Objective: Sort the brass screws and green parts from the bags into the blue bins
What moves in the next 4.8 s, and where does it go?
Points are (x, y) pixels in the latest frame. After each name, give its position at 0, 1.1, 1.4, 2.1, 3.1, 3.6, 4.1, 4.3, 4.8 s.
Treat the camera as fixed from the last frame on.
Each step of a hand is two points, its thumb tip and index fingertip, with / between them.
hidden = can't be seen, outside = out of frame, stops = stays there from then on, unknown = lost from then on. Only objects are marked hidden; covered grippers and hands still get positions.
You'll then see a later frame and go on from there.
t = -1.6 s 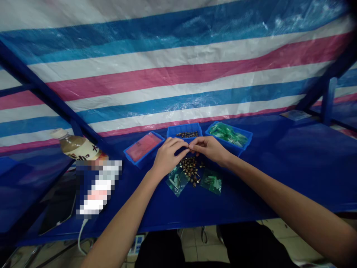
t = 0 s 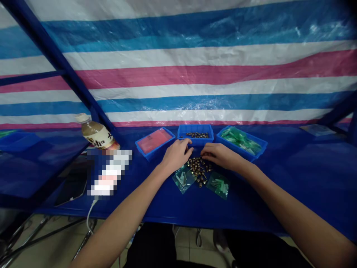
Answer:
brass screw: hidden hidden hidden hidden (198, 149) (198, 146) (200, 147) (200, 147) (204, 142)
left hand: (192, 149)/(192, 145) (199, 155)/(196, 153) (199, 152)/(197, 151) (194, 148)/(193, 150) (197, 146)/(196, 155) (198, 148)/(198, 145) (198, 149)/(198, 149) (199, 151)/(200, 145) (197, 148)/(198, 145)
right hand: (204, 156)/(200, 158) (200, 150)/(200, 152) (200, 150)/(200, 151) (207, 141)/(202, 139) (202, 152)/(200, 151) (201, 150)/(199, 146) (204, 148)/(202, 152) (204, 148)/(202, 152) (206, 143)/(204, 145)

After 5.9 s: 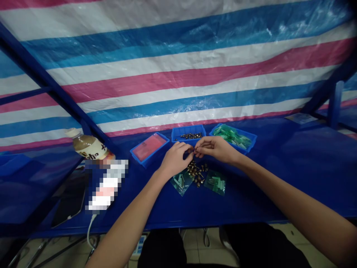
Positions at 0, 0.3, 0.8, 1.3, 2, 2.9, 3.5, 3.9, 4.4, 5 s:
left hand: (191, 154)/(194, 153) (196, 153)/(194, 151) (193, 152)/(193, 153) (187, 151)/(188, 151) (187, 151)/(188, 152) (195, 152)/(194, 151) (192, 150)/(193, 147) (185, 149)/(185, 148) (189, 146)/(189, 152) (192, 148)/(191, 145)
right hand: (198, 151)/(196, 150) (196, 151)/(194, 151) (198, 151)/(195, 152) (198, 144)/(193, 141) (200, 156)/(195, 155) (196, 149)/(195, 150) (198, 145)/(197, 148) (196, 146)/(191, 142) (195, 150)/(195, 152) (198, 150)/(193, 147)

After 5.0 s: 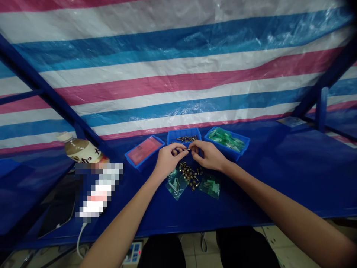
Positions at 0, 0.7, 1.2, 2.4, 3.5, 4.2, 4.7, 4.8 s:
brass screw: (188, 149) (195, 138) hidden hidden hidden hidden hidden hidden
brass screw: hidden hidden hidden (189, 152) (198, 136) hidden hidden hidden
brass screw: hidden hidden hidden hidden hidden (195, 164) (191, 152) (191, 152)
left hand: (187, 152)/(186, 149) (182, 149)/(184, 142) (184, 152)/(185, 150) (189, 156)/(188, 155) (185, 151)/(185, 153) (182, 152)/(182, 154) (192, 155)/(190, 153) (192, 155)/(190, 152)
right hand: (193, 153)/(188, 151) (197, 143)/(194, 137) (202, 167)/(200, 167) (190, 152)/(191, 155) (200, 138)/(198, 137) (195, 164)/(197, 165) (192, 152)/(191, 155) (191, 152)/(191, 156)

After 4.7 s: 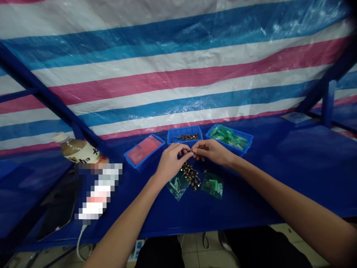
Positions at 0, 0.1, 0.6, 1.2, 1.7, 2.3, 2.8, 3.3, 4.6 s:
left hand: (192, 154)/(191, 152) (193, 154)/(191, 151) (191, 156)/(188, 154) (179, 152)/(180, 152) (180, 151)/(179, 151) (190, 155)/(187, 154) (189, 155)/(189, 153) (188, 157)/(187, 159) (182, 148)/(180, 150)
right hand: (193, 151)/(192, 154) (192, 151)/(192, 155) (191, 153)/(192, 156) (190, 160)/(183, 161) (191, 156)/(187, 157) (188, 151)/(188, 149) (190, 150)/(191, 155) (190, 156)/(191, 158) (189, 165)/(187, 166)

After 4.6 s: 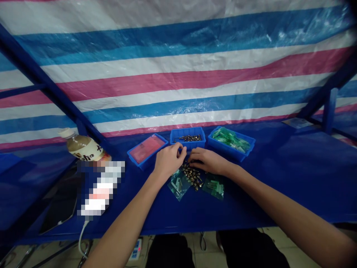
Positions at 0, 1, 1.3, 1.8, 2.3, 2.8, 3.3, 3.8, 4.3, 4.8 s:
brass screw: hidden hidden hidden hidden hidden hidden hidden (189, 148) (192, 148) (200, 135)
left hand: (185, 148)/(183, 150) (191, 152)/(192, 150) (192, 153)/(193, 151) (193, 154)/(191, 152) (191, 153)/(191, 152) (183, 147)/(182, 145) (177, 146)/(175, 144) (188, 151)/(188, 151) (190, 150)/(191, 148) (183, 146)/(185, 141)
right hand: (192, 165)/(189, 166) (194, 149)/(195, 157) (194, 150)/(195, 153) (194, 150)/(195, 153) (193, 151)/(194, 153) (204, 136)/(202, 130) (190, 163)/(184, 164) (195, 154)/(189, 148) (195, 149)/(192, 152) (201, 136)/(200, 136)

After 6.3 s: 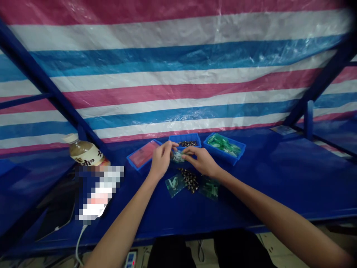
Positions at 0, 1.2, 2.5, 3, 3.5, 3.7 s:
small green plastic bag: (178, 156) (216, 135) (214, 139) (213, 139) (216, 140) (216, 140)
left hand: (172, 142)/(179, 146) (185, 150)/(181, 157) (185, 152)/(183, 158) (188, 154)/(186, 160) (183, 152)/(183, 156) (183, 152)/(183, 156)
right hand: (183, 156)/(181, 156) (213, 136)/(212, 131) (216, 143)/(216, 145) (216, 143)/(215, 147) (194, 171)/(190, 169) (194, 173)/(190, 175)

